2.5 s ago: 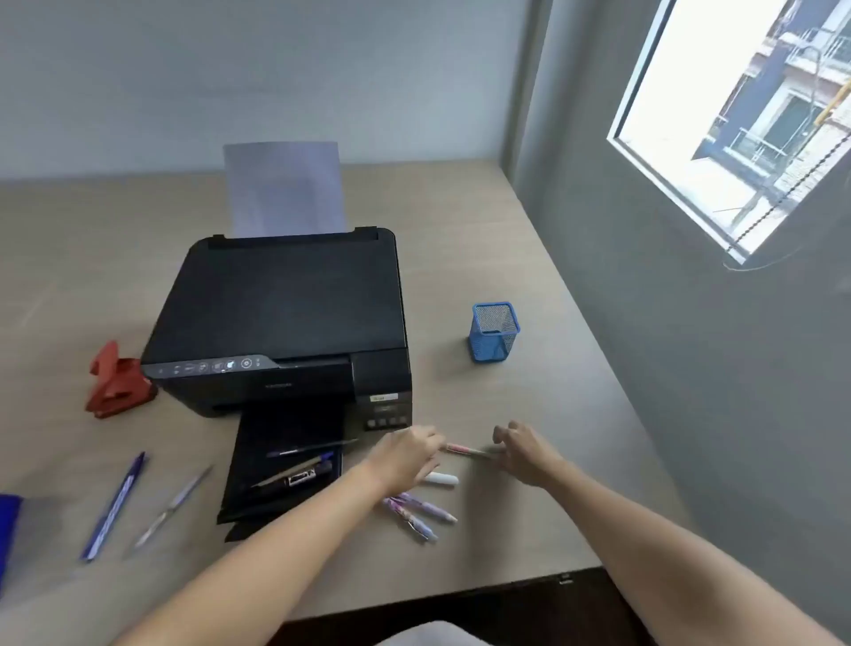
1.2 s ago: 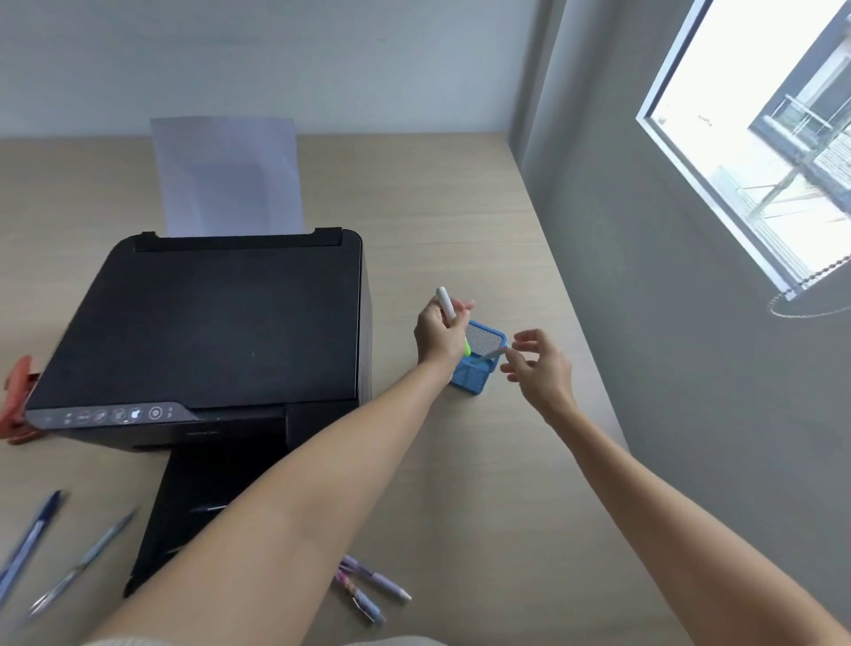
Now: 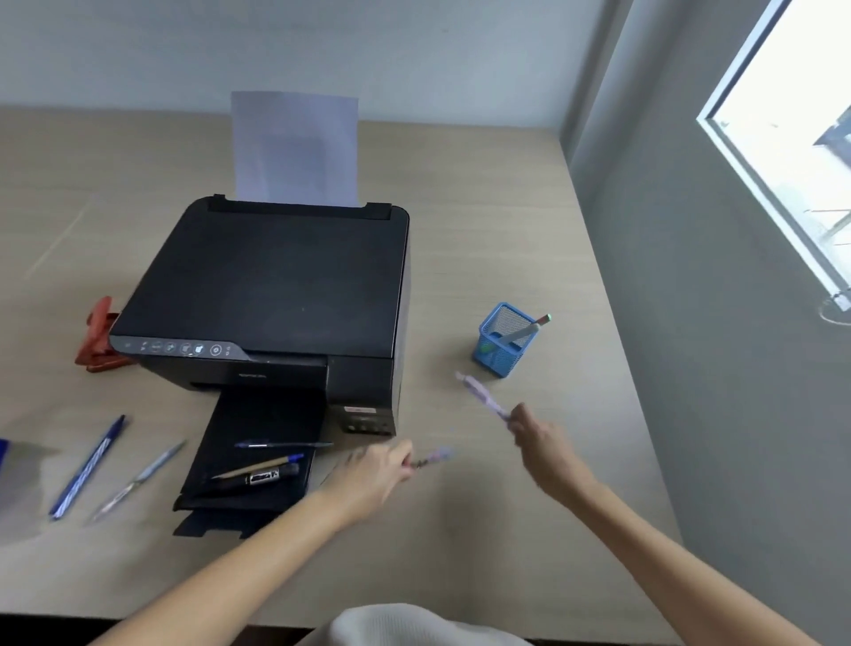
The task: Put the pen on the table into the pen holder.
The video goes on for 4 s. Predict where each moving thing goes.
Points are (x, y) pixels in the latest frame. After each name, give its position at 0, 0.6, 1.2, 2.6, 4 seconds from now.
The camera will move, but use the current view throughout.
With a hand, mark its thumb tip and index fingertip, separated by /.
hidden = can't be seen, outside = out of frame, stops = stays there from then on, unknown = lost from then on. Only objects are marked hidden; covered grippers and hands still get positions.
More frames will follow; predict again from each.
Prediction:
blue ballpoint pen: (88, 466) (88, 466) (88, 466) hidden (116, 450)
lavender pen: (484, 396) (524, 334) stops
thin translucent blue pen: (282, 444) (282, 444) (282, 444) (533, 342) (516, 348)
tan pen and black marker: (259, 472) (259, 472) (271, 469) (500, 320) (500, 320)
left hand: (415, 464)/(405, 461) (484, 353)/(499, 333) (228, 485)/(240, 464) (482, 322)/(478, 320) (94, 455)/(92, 451)
right hand: (520, 428)/(522, 431) (556, 342)/(549, 319) (346, 465)/(328, 459) (571, 342)/(563, 351) (124, 426)/(117, 428)

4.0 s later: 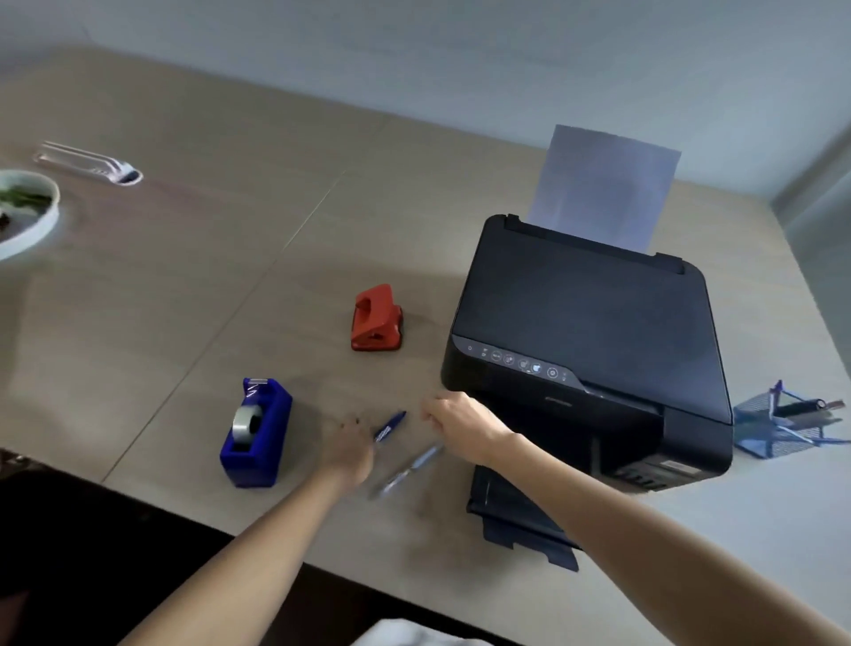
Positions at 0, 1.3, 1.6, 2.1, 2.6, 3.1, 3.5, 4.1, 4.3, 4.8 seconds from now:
clear pen with grey grip: (410, 470) outside outside outside outside outside (803, 424) (772, 362) (766, 355) hidden
blue mesh pen holder: (771, 425) (771, 425) (771, 433) (775, 428) (780, 428) (787, 429) (778, 429) (754, 380) (751, 373) (819, 371)
left hand: (376, 434)/(363, 427) (793, 394)/(786, 397) (787, 394)/(784, 396) (781, 425)/(783, 413) (770, 407)/(772, 406) (795, 389)/(810, 388) (763, 410)/(770, 412) (735, 372)/(735, 369) (725, 368)/(724, 365) (779, 301)/(755, 300)
right hand: (441, 420)/(428, 419) outside outside outside outside outside (825, 423)/(814, 409) (794, 380)/(783, 367) (786, 367)/(776, 357) (799, 282)/(792, 270)

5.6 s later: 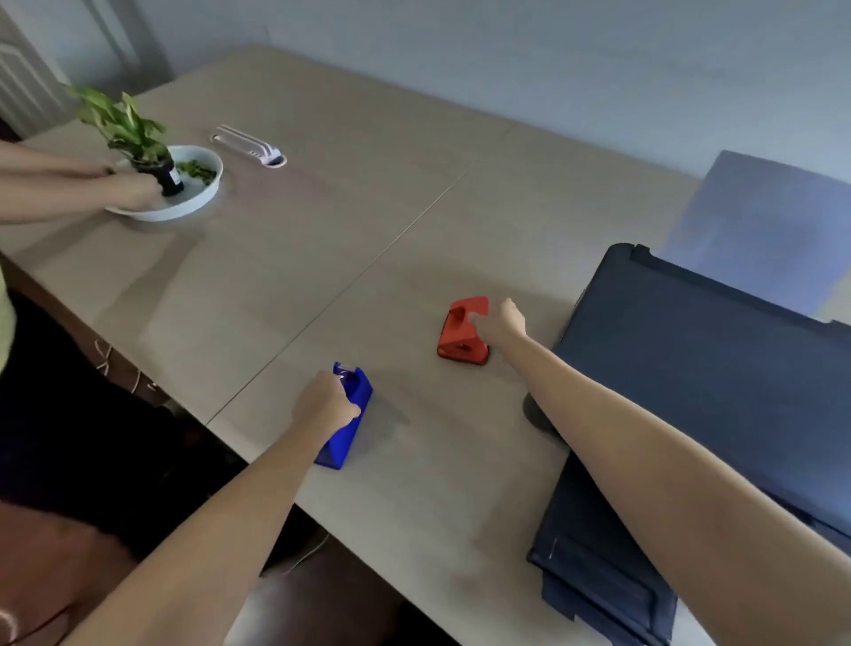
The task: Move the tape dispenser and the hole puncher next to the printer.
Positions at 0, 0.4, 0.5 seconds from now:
blue tape dispenser: (343, 416) (334, 404) (338, 399)

